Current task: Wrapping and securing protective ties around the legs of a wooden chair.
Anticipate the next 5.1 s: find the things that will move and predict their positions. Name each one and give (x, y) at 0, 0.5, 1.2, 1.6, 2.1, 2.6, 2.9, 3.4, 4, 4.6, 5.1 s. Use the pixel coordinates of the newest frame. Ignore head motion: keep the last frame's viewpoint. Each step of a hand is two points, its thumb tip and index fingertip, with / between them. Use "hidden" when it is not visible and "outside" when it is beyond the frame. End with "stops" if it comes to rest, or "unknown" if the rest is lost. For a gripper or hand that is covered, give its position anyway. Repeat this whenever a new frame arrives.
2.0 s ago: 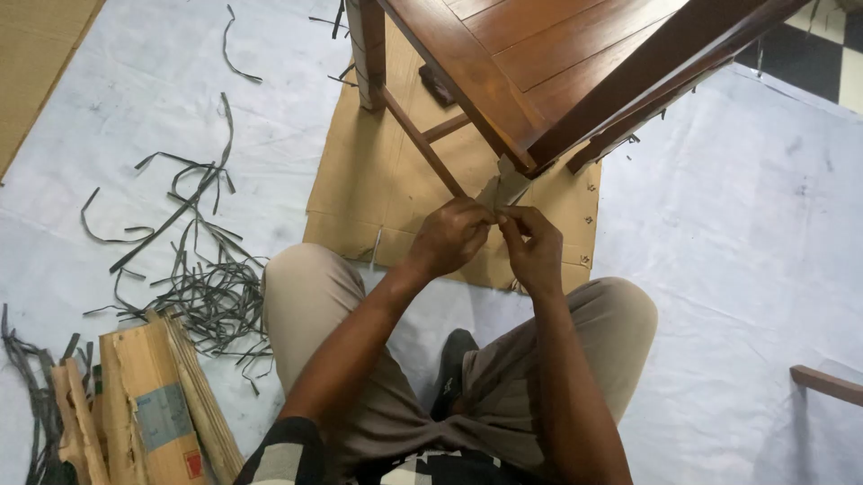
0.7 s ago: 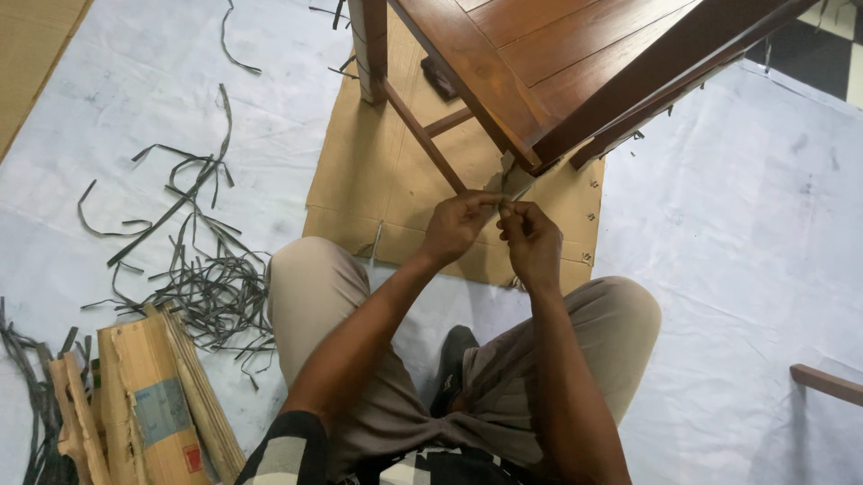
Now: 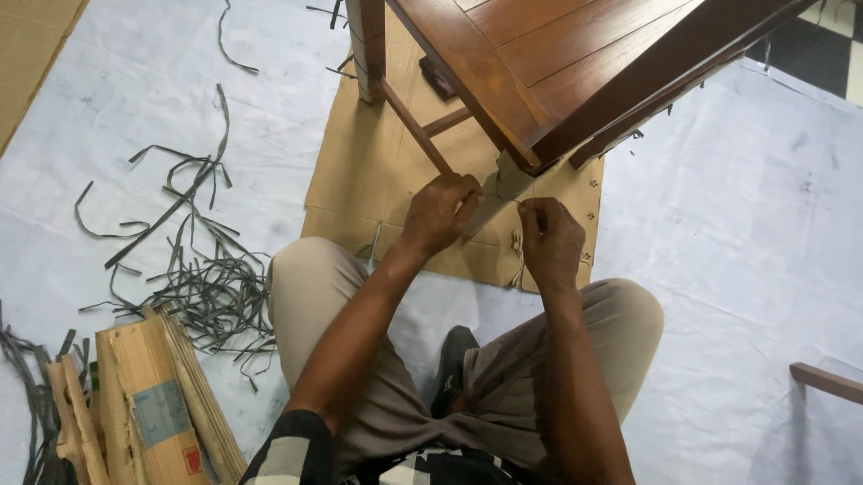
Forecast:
left hand: (473, 196)/(475, 200) (470, 178)/(470, 184) (469, 202)/(478, 202) (489, 208)/(493, 208) (503, 203)/(502, 202) (502, 198)/(504, 201) (500, 200)/(501, 203) (497, 208)/(498, 205) (493, 203)/(494, 198) (485, 209)/(493, 202) (487, 189)/(496, 184)
right hand: (525, 209)/(527, 208) (533, 207)/(535, 209) (521, 218)/(517, 201) (503, 209)/(503, 199) (505, 209)/(504, 206) (508, 211)/(502, 211) (505, 211)/(512, 208) (500, 215)/(499, 206) (501, 219)/(500, 210) (499, 220)/(496, 209) (521, 224)/(522, 223)

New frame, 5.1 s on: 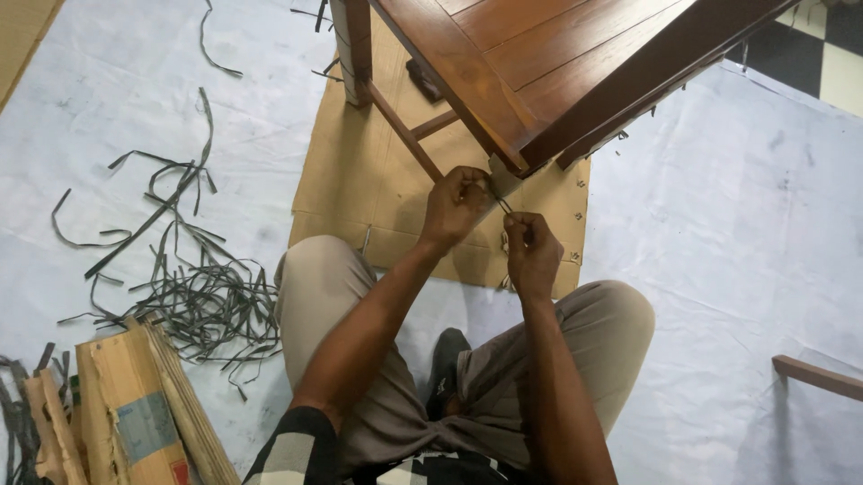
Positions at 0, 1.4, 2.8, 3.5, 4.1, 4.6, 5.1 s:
black tie strip: (498, 197) (497, 175) stops
black tie strip: hidden hidden (385, 249) (478, 220) (519, 206) (491, 166) (491, 215)
left hand: (477, 187)/(486, 182) (386, 243)/(385, 228) (380, 245)/(372, 224) (447, 200)/(445, 194) (476, 172)/(494, 148) (474, 171)/(476, 171) (476, 199)/(473, 197)
right hand: (511, 222)/(512, 220) (422, 264)/(427, 259) (397, 251)/(392, 243) (503, 232)/(504, 241) (516, 171)/(514, 171) (523, 177)/(523, 187) (505, 212)/(499, 212)

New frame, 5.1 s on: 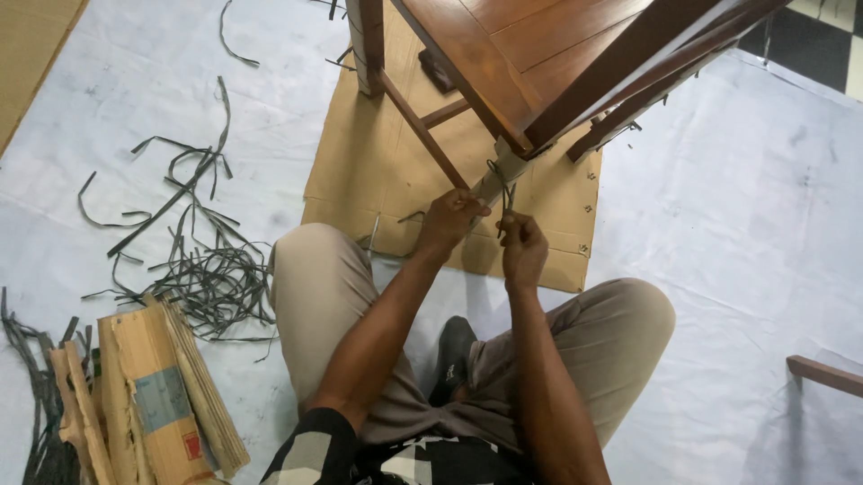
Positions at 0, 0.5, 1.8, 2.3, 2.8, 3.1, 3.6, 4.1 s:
black tie strip: (496, 220) (489, 226) (487, 210) (483, 203) (489, 208) (491, 207) (490, 205) (491, 195)
left hand: (481, 203)/(478, 201) (492, 213)/(484, 217) (474, 221)/(479, 217) (480, 198)/(481, 199) (482, 196)/(486, 197) (486, 206)/(491, 199) (480, 207)/(480, 204) (469, 194)/(468, 200)
right hand: (510, 217)/(504, 217) (481, 235)/(479, 234) (495, 214)/(494, 207) (491, 210)/(492, 208) (498, 211)/(500, 208) (498, 211)/(496, 207) (500, 212)/(500, 206) (513, 206)/(518, 209)

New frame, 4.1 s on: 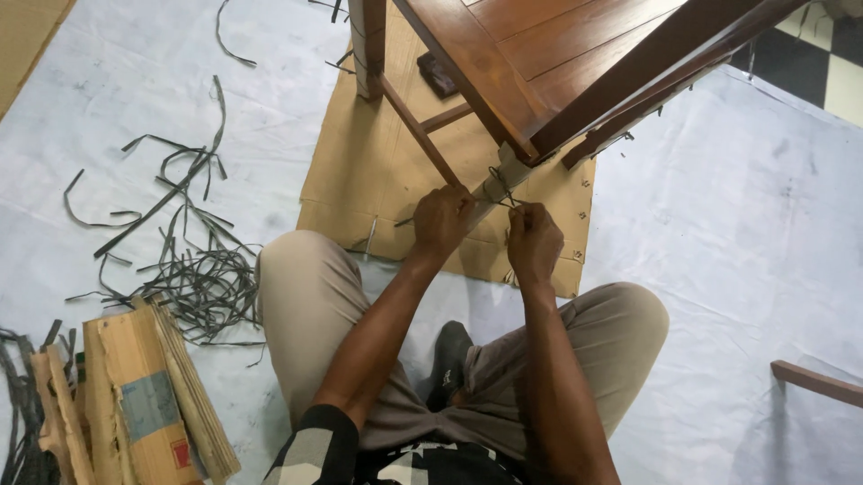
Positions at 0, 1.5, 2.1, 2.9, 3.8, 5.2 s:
right hand: (514, 214)/(519, 218) (488, 221)/(487, 208) (487, 221)/(488, 217) (489, 219)/(487, 214) (493, 221)/(486, 215) (498, 230)/(499, 220)

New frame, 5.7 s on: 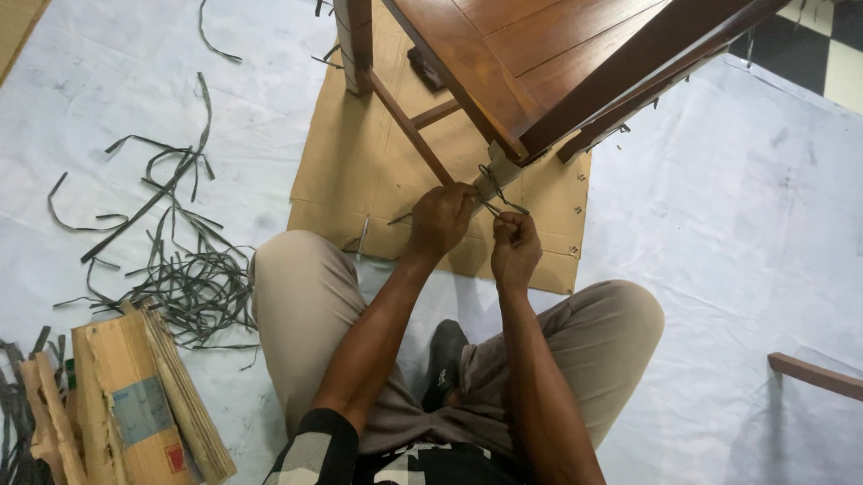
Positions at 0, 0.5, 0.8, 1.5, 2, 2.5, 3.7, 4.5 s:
black tie strip: (488, 206) (488, 209) (488, 211) (472, 215) stops
black tie strip: hidden hidden hidden hidden hidden hidden (282, 265) (429, 264)
left hand: (468, 199)/(473, 194) (469, 203)/(475, 196) (471, 216)/(472, 206) (441, 274)/(439, 266) (398, 283)/(395, 270) (338, 303)/(326, 290) (291, 262)/(289, 255) (413, 293)/(415, 281)
right hand: (502, 225)/(502, 217) (498, 227)/(496, 221) (495, 227)/(490, 224) (461, 256)/(462, 252) (410, 269)/(415, 264) (353, 289)/(358, 280) (335, 280)/(339, 276) (439, 243)/(434, 243)

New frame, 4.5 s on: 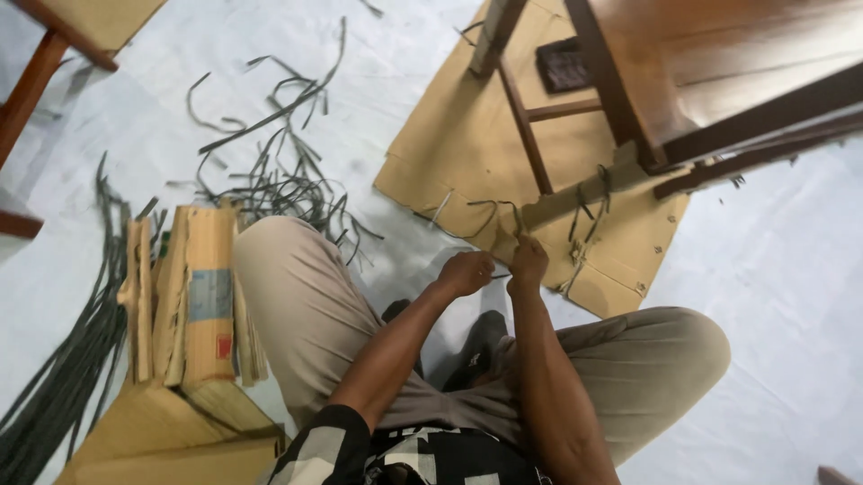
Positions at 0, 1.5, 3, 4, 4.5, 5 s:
black tie strip: (510, 256) (562, 221) (530, 250) (533, 243) (541, 237) (541, 236)
left hand: (487, 279)/(490, 269) (547, 212)/(544, 209) (538, 246)/(531, 251) (527, 248)/(529, 243) (536, 238)/(529, 236) (548, 230)/(544, 239)
right hand: (525, 239)/(519, 238) (585, 232)/(579, 234) (529, 260)/(530, 254) (549, 244)/(553, 242) (542, 241)/(546, 241) (545, 241)/(540, 244)

